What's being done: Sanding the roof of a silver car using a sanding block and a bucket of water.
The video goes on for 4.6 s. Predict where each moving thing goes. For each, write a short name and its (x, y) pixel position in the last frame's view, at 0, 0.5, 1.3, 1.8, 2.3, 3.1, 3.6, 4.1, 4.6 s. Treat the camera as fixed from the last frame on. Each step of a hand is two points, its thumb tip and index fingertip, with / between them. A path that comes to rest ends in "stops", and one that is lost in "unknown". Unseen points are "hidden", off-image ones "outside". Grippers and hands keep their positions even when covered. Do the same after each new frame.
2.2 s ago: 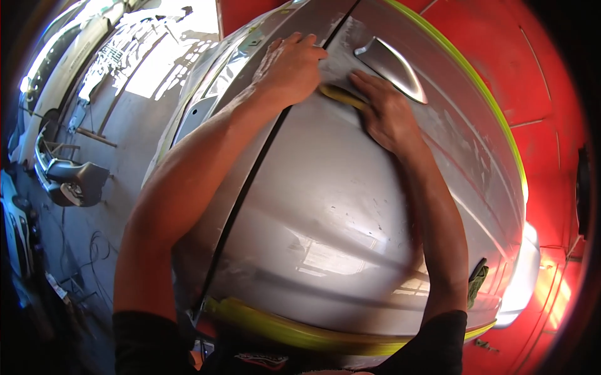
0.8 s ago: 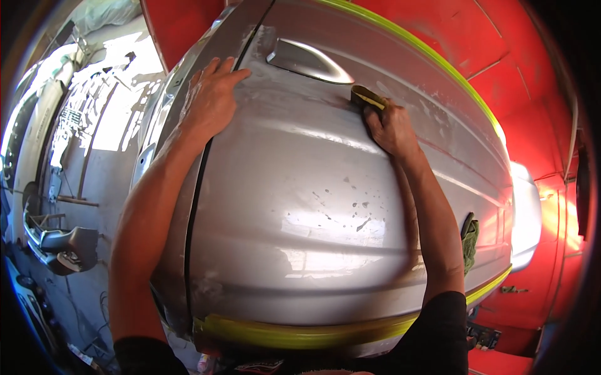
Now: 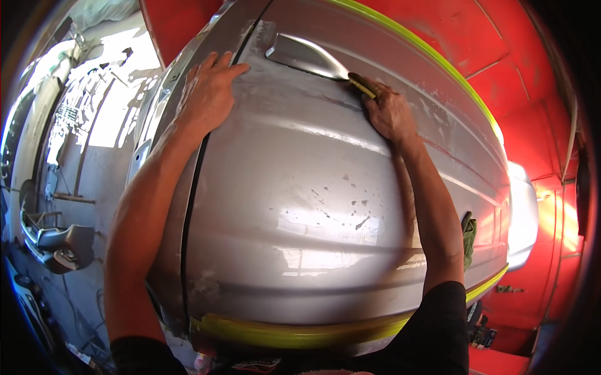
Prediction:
yellow sanding block with dark sandpaper: (363, 86) (396, 123) (346, 117) (323, 172) (364, 180) (380, 153) (438, 156) (448, 158) (424, 105)
left hand: (226, 76)/(243, 65) (226, 74)/(242, 63) (224, 74)/(235, 63) (222, 74)/(233, 63) (218, 72)/(229, 59) (222, 71)/(222, 57) (222, 70)/(221, 55) (227, 74)/(225, 59) (247, 87)/(249, 72)
right hand: (371, 101)/(366, 85) (397, 134)/(391, 117) (362, 133)/(355, 110) (354, 186)/(338, 150) (374, 191)/(375, 161) (385, 170)/(389, 146) (432, 171)/(436, 159) (446, 169)/(446, 157) (426, 111)/(426, 105)

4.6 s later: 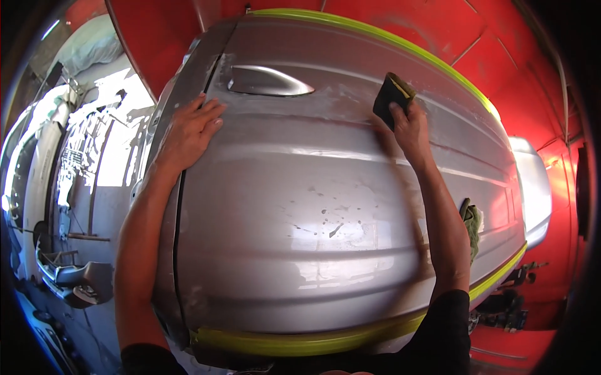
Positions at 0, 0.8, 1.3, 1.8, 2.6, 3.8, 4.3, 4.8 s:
yellow sanding block with dark sandpaper: (393, 99) (341, 105) (349, 123) (338, 117) (326, 132) (328, 169) (323, 159) (341, 180)
left hand: (217, 120)/(219, 106) (223, 116)/(223, 101) (219, 88)/(219, 78) (197, 171)/(199, 148) (200, 178)/(199, 154) (221, 172)/(230, 149) (217, 168)/(226, 148) (244, 186)/(251, 162)
right hand: (395, 105)/(396, 98) (343, 95)/(337, 95) (348, 117)/(343, 114) (337, 117)/(330, 105) (324, 142)/(317, 121) (325, 191)/(322, 168) (322, 183)/(323, 162) (347, 197)/(342, 167)

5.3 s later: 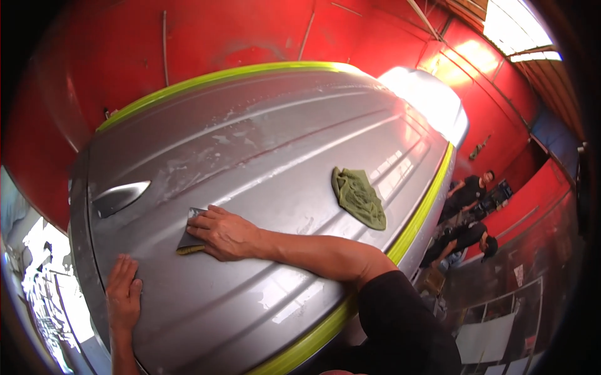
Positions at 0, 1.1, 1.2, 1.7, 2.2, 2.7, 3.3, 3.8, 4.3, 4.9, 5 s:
yellow sanding block with dark sandpaper: (193, 232) (189, 234) (188, 235) (181, 241) (213, 237) (264, 199) (236, 211) (170, 255) (155, 263) (178, 254) (147, 270)
left hand: (134, 280)/(131, 264) (128, 278)/(128, 262) (127, 278)/(127, 263) (129, 287)/(125, 269) (123, 294)/(120, 278) (115, 304)/(112, 286) (118, 303)/(114, 285) (118, 305)/(114, 287) (116, 302)/(114, 285) stops
right hand: (207, 247)/(191, 230) (199, 248)/(189, 230) (198, 249)/(189, 232) (199, 251)/(181, 234) (227, 248)/(204, 235) (268, 213)/(249, 201) (240, 224)/(220, 214) (190, 255)/(165, 249) (177, 269)/(155, 255) (197, 260)/(174, 246) (173, 274)/(150, 262)

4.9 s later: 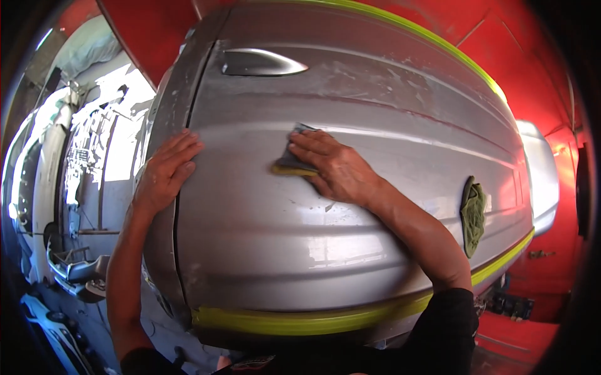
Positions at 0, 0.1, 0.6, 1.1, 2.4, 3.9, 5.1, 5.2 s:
yellow sanding block with dark sandpaper: (297, 154) (249, 152) (269, 150) (269, 151) (318, 169) (209, 224) (220, 219) (225, 218)
left hand: (188, 164)/(195, 144) (186, 166)/(194, 146) (193, 166)/(198, 145) (195, 164)/(199, 141) (183, 156)/(186, 133) (192, 150)/(193, 129) stops
right hand: (313, 172)/(299, 144) (277, 171)/(259, 145) (288, 162)/(267, 138) (286, 164)/(261, 140) (337, 181)/(309, 157) (242, 235)/(200, 217) (245, 221)/(207, 213) (251, 221)/(212, 212)

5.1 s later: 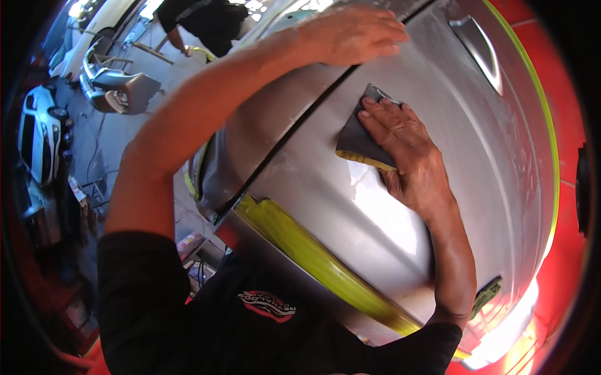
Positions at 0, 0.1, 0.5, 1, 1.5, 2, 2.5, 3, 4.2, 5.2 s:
yellow sanding block with dark sandpaper: (368, 131) (376, 136) (468, 258) (400, 307) (454, 293) (464, 277) (477, 230) (426, 202) (474, 234) (418, 183)
left hand: (393, 50)/(403, 35) (393, 48)/(402, 33) (389, 42)/(393, 29) (394, 38)/(397, 25) (361, 129)/(390, 98) (404, 250)/(438, 225) (313, 144)/(338, 107) (310, 134)/(322, 111) (325, 159)/(349, 116) (370, 174)/(433, 154)
right hand: (385, 154)/(366, 115) (393, 160)/(376, 120) (462, 265)/(465, 243) (401, 315)/(409, 301) (447, 289)/(454, 284) (469, 276)/(468, 269) (478, 235)/(484, 213) (418, 224)/(408, 196) (470, 242)/(473, 220) (470, 181)/(442, 168)

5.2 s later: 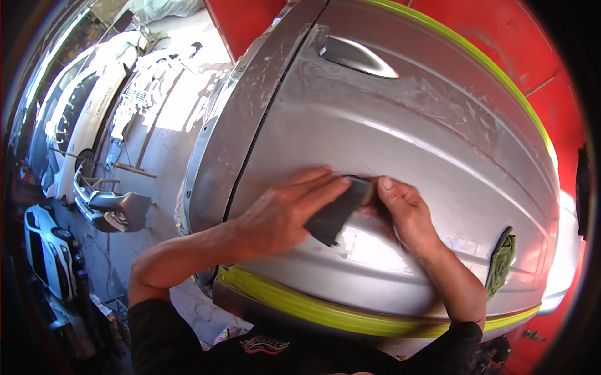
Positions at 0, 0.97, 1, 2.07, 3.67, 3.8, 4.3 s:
yellow sanding block with dark sandpaper: (340, 208) (290, 130) (293, 124) (341, 169) (382, 244) (317, 226) (281, 193)
left hand: (300, 220)/(339, 178) (267, 163)/(287, 126) (271, 152)/(292, 115) (303, 173)/(351, 156) (356, 242)/(401, 235) (298, 232)/(341, 218) (284, 192)/(302, 179)
right hand: (385, 179)/(362, 182) (412, 191)/(420, 167) (413, 190)/(420, 167) (414, 188)/(419, 168) (435, 261)/(452, 234) (438, 263)/(454, 237) (420, 232)/(434, 212)

